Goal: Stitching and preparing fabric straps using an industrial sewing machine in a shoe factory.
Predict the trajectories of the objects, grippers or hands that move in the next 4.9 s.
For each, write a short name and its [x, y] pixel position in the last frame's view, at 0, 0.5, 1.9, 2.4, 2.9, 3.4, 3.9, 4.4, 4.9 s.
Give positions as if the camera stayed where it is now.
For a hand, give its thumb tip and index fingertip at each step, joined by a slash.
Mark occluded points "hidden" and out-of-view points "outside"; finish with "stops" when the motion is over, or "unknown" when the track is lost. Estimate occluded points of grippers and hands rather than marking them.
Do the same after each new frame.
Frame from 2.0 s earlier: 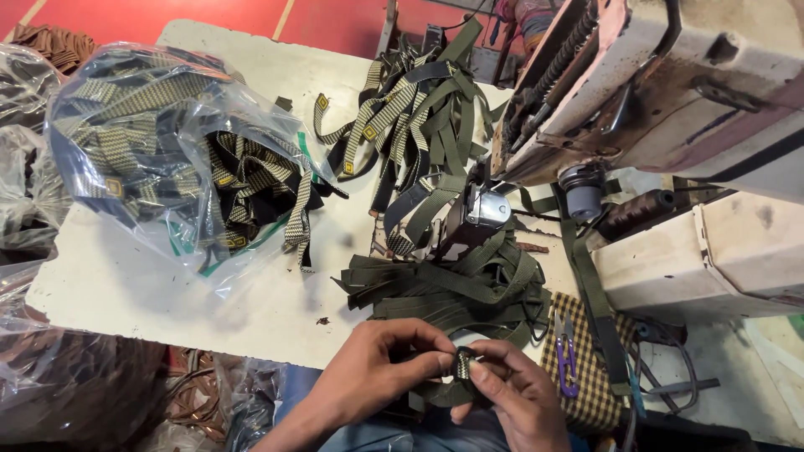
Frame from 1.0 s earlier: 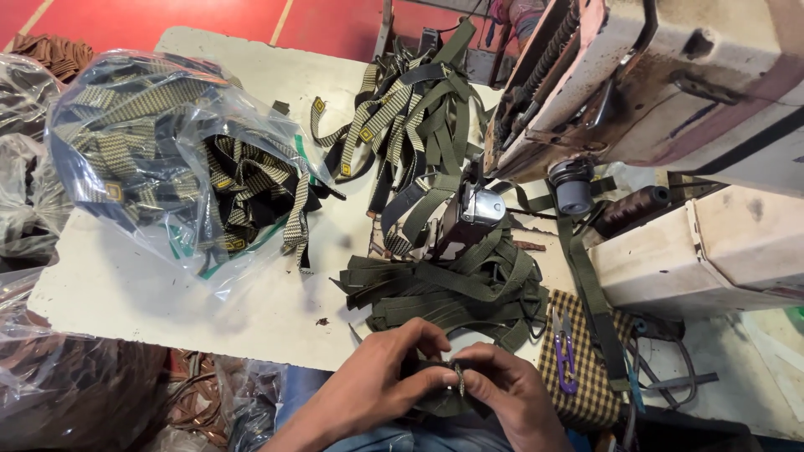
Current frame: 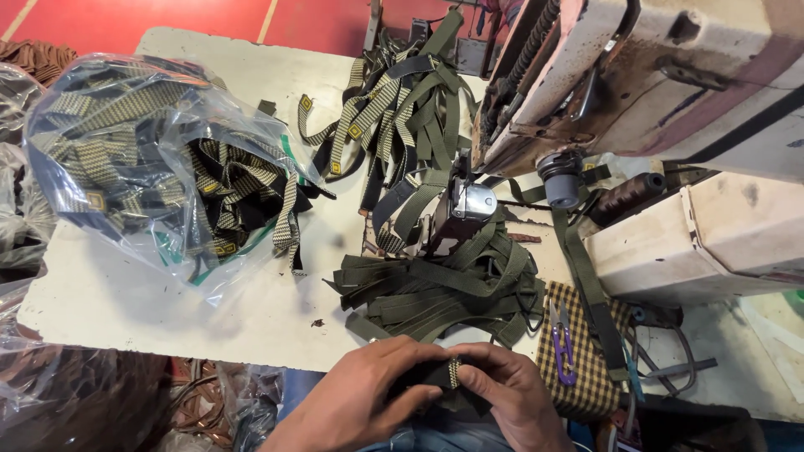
joined striped and olive strap: [454, 377] [455, 380] [446, 374] [444, 373] [443, 360] [452, 241] [447, 203] [444, 193] [444, 193]
left hand: [430, 393]/[443, 356] [435, 400]/[443, 372] [430, 374]/[441, 362] [427, 366]/[441, 355] [427, 360]/[433, 351] [441, 242]/[440, 253] [437, 201]/[432, 215] [433, 193]/[428, 206] [431, 187]/[431, 201]
right hand: [461, 376]/[447, 355] [463, 378]/[449, 364] [457, 387]/[449, 363] [457, 382]/[447, 358] [449, 374]/[443, 352] [463, 258]/[469, 227] [464, 220]/[467, 199] [462, 212]/[465, 191] [464, 204]/[466, 186]

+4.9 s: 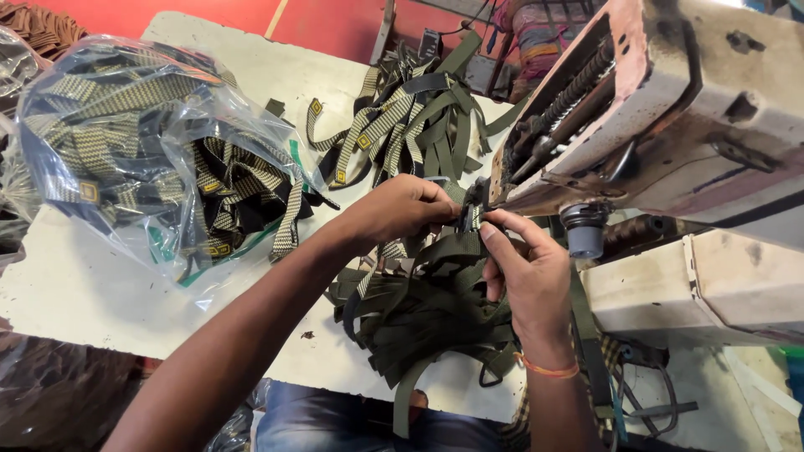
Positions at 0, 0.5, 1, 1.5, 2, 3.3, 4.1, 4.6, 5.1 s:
purple thread snips: [566, 382] [566, 382] [566, 382] [563, 367] [504, 381] [461, 345] [582, 426] stops
joined striped and olive strap: [471, 222] [465, 236] [460, 242] [475, 249] [472, 250] [472, 250] [472, 233] [481, 235] [479, 227]
joined striped and olive strap: [450, 190] [450, 190] [450, 190] [450, 190] [417, 193] [431, 115] hidden hidden hidden
left hand: [452, 210]/[450, 224] [445, 246]/[448, 232] [450, 248]/[449, 222] [442, 238]/[453, 221] [418, 210]/[400, 184] [433, 130]/[414, 113] [459, 205]/[481, 182] [454, 244]/[457, 211] [452, 235]/[445, 200]
right hand: [486, 231]/[489, 213] [494, 222]/[512, 218] [548, 292]/[557, 270] [549, 369]/[567, 354] [496, 384]/[489, 346] [482, 314]/[438, 316] [432, 296]/[458, 267] [504, 269]/[487, 242] [504, 262]/[479, 224]

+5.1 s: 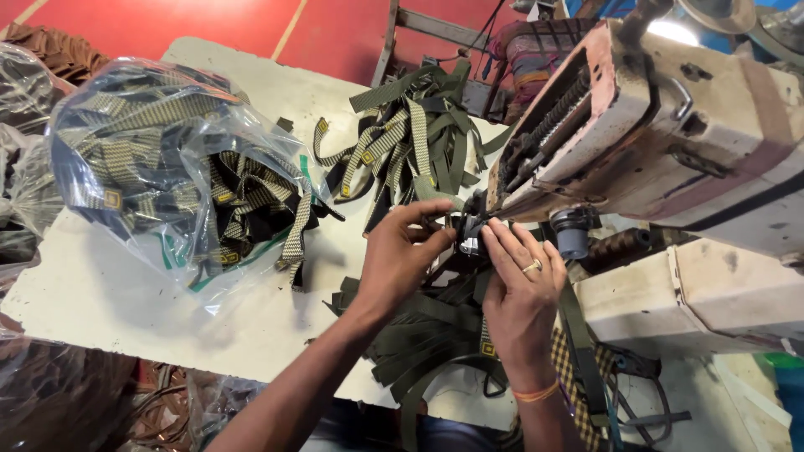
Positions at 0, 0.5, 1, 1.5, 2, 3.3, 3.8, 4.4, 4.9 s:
joined striped and olive strap: [477, 230] [484, 236] [461, 228] [461, 217] [463, 239] [445, 193] [416, 199] stops
striped strap with black backing: hidden hidden hidden hidden hidden hidden hidden [310, 227] [325, 260]
left hand: [453, 236]/[446, 205] [435, 241]/[445, 223] [435, 266]/[438, 238] [454, 217]/[462, 194] [450, 247]/[451, 230] [444, 170]/[445, 155] [382, 300]/[382, 277] [334, 298]/[326, 279] [281, 236]/[259, 239]
right hand: [500, 263]/[477, 226] [515, 245]/[520, 228] [476, 206]/[488, 188] [493, 202]/[505, 191] [462, 281]/[477, 258] unknown

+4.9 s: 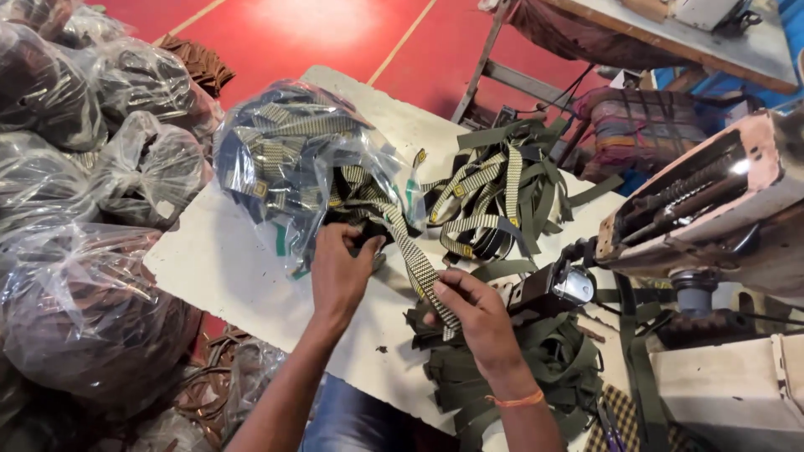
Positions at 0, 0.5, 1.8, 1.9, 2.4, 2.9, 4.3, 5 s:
striped strap with black backing: [421, 270] [407, 291] [497, 442] [485, 442] [496, 413] [557, 398] [505, 401] [542, 404]
olive strap with metal ring: hidden hidden hidden hidden [596, 367] [543, 374] [590, 403] [547, 438]
left hand: [377, 240]/[355, 239] [372, 194]/[370, 196] [464, 441]/[436, 450] outside [480, 424]/[481, 424] [542, 415]/[562, 404] [495, 399]/[493, 394] [536, 412]/[542, 396]
right hand: [439, 291]/[428, 282] [420, 314]/[413, 293] outside outside [611, 357]/[625, 335] [537, 434]/[554, 399] [639, 438]/[636, 408] [559, 447]/[556, 404]

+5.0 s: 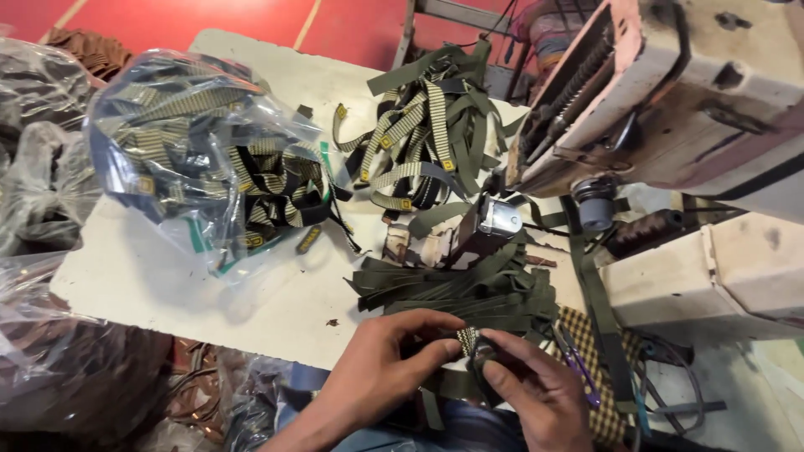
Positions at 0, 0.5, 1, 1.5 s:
striped strap with black backing: [466, 340] [461, 356] [463, 367] [456, 366]
olive strap with metal ring: [482, 370] [460, 385] [445, 399] [442, 396]
left hand: [450, 350]/[460, 333] [438, 351]/[449, 348] [442, 361]/[453, 353] [445, 365]/[446, 357]
right hand: [492, 376]/[485, 337] [482, 374]/[469, 340] [470, 382]/[455, 349] [461, 381]/[452, 365]

